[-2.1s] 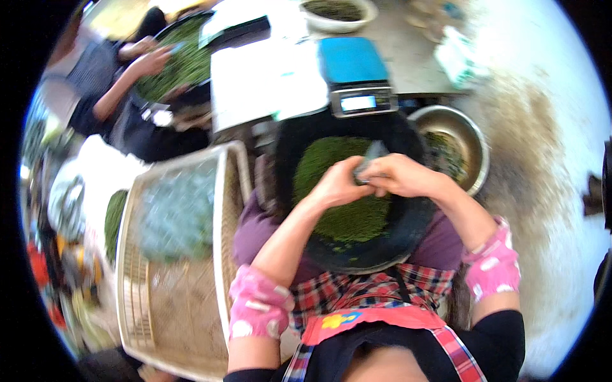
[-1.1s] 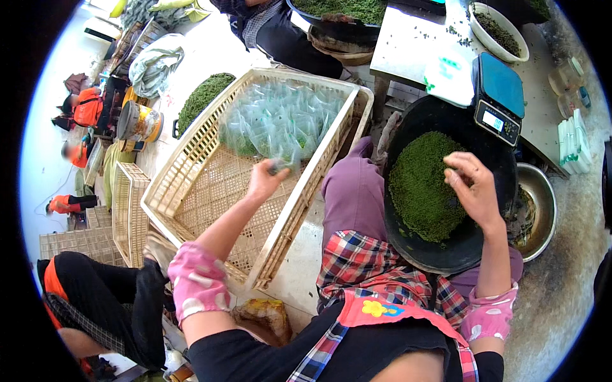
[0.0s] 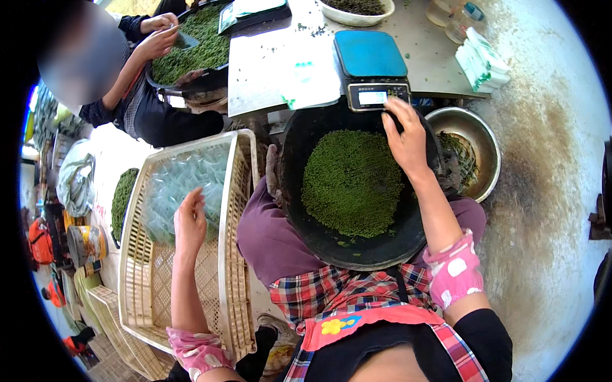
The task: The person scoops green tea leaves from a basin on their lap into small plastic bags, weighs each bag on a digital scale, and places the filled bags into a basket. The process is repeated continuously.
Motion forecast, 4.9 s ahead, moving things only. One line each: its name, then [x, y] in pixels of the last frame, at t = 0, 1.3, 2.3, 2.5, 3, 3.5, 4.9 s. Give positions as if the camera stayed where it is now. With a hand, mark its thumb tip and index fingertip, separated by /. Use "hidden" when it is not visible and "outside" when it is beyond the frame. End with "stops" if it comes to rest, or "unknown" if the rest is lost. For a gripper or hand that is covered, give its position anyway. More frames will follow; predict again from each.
small clear plastic bag of tea leaves: hidden [363, 161] [346, 137] [346, 138] [343, 137] [360, 155] [360, 143]
left hand: [202, 205]/[204, 191] [368, 153]/[373, 145] [326, 126]/[329, 125] [327, 128]/[327, 128] [338, 142]/[348, 130] [359, 163]/[360, 157] [354, 157]/[364, 140]
right hand: [384, 118]/[388, 103] [377, 124]/[361, 140] [352, 165]/[365, 154] [303, 200]/[311, 183] [373, 180]/[372, 177] [432, 127]/[390, 118] [371, 183]/[361, 157]

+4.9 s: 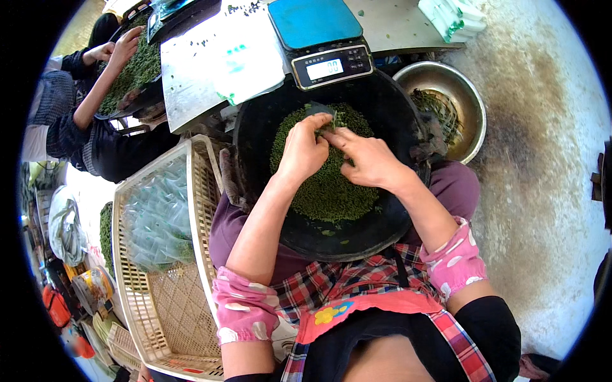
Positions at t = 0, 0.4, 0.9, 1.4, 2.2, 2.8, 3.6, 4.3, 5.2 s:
small clear plastic bag of tea leaves: [323, 119] [323, 132] [302, 116] [309, 121] [335, 134] [320, 21] stops
left hand: [318, 139]/[326, 117] [308, 139]/[320, 118] [287, 125]/[297, 99] [291, 129]/[304, 103] [310, 116]/[324, 109] [304, 116]/[316, 111] [315, 154]/[316, 141] [307, 153]/[303, 146] [303, 157]/[306, 151]
right hand: [343, 163]/[326, 137] [333, 141]/[327, 128] [339, 130]/[341, 122] [327, 176]/[323, 168] [342, 148]/[345, 147] [341, 127]/[342, 125] [334, 176]/[330, 172] [345, 116]/[345, 100] [318, 196]/[315, 189]

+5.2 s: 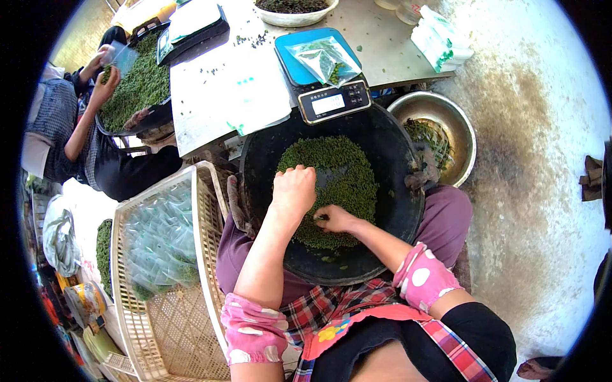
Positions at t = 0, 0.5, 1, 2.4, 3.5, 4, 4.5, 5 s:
small clear plastic bag of tea leaves: [324, 60] [324, 60] [324, 60] [324, 60] [324, 60] [317, 68] [326, 142] [306, 166]
left hand: [303, 188]/[306, 182] [309, 188]/[307, 182] [307, 190]/[306, 183] [307, 191]/[306, 185] [309, 186]/[309, 177] [308, 135]/[289, 102] [333, 166]/[325, 145] [314, 183]/[306, 168]
right hand: [316, 225]/[313, 219] [342, 89]/[340, 72] [318, 229]/[314, 212] [342, 97]/[339, 84] [344, 160]/[345, 138] [336, 84]/[331, 74] [339, 163]/[343, 163] [322, 177]/[310, 172]

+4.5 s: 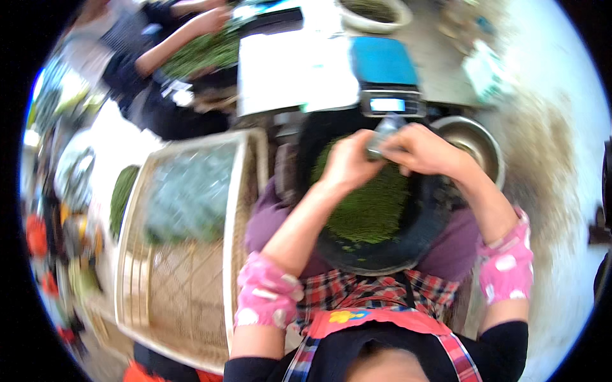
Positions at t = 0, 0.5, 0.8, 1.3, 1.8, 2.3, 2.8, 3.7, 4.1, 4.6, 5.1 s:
small clear plastic bag of tea leaves: [383, 138] [365, 151] [287, 168] [232, 216] [230, 207] hidden hidden hidden hidden hidden hidden
left hand: [383, 161]/[379, 141] [364, 171]/[360, 155] [301, 181]/[296, 162] [229, 229]/[227, 223] [228, 205]/[222, 214] [198, 169]/[214, 188] [303, 102]/[325, 120] [303, 94]/[306, 91] [315, 104]/[316, 96] [308, 84]/[308, 66] [349, 146]/[356, 140]
right hand: [391, 158]/[393, 160] [376, 164]/[367, 157] [305, 170]/[292, 163] [319, 180]/[313, 174] [368, 202]/[366, 201] [379, 179]/[384, 164] [345, 213]/[345, 192] [343, 238]/[340, 226] [365, 239]/[361, 215] [371, 219]/[371, 196] [391, 166]/[397, 178]

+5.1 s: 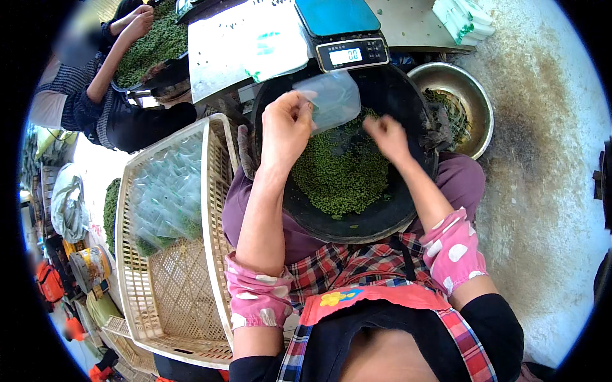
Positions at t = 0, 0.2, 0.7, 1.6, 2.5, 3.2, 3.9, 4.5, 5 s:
small clear plastic bag of tea leaves: [330, 100] [331, 100] [345, 127] [346, 118] [341, 114] [347, 130] [350, 21] stops
left hand: [307, 106]/[314, 98] [311, 100]/[304, 107] [327, 126]/[337, 120] [337, 131]/[344, 110] [328, 127]/[336, 102] [338, 144]/[352, 121] [323, 89]/[321, 73] [349, 124]/[351, 111] [351, 132]/[352, 119]
right hand: [366, 119]/[376, 131] [329, 210]/[336, 177] [391, 114]/[371, 132] [355, 127]/[358, 109] [372, 153]/[370, 135] [352, 150]/[347, 143] [364, 106]/[364, 101] [326, 180]/[326, 174] [356, 179]/[351, 172]

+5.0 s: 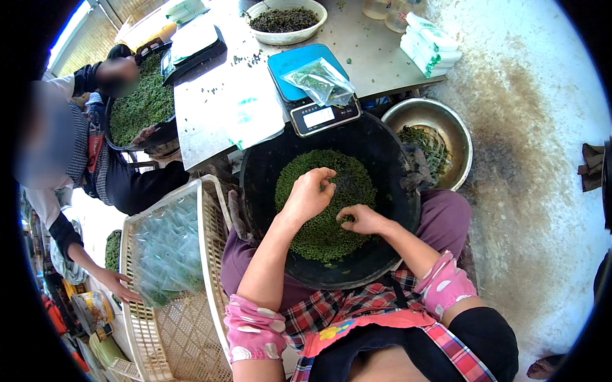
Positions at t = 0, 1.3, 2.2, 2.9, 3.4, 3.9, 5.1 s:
left hand: [332, 187]/[332, 174] [320, 107]/[320, 99] [319, 161]/[319, 158] [311, 156]/[311, 142] [302, 159]/[302, 148] [311, 162]/[310, 153] [314, 170]/[314, 163]
right hand: [344, 227]/[339, 221] [359, 131]/[355, 126] [347, 156]/[337, 147] [350, 193]/[349, 195] [314, 240]/[315, 238] [347, 138]/[343, 132] [318, 237]/[319, 233]

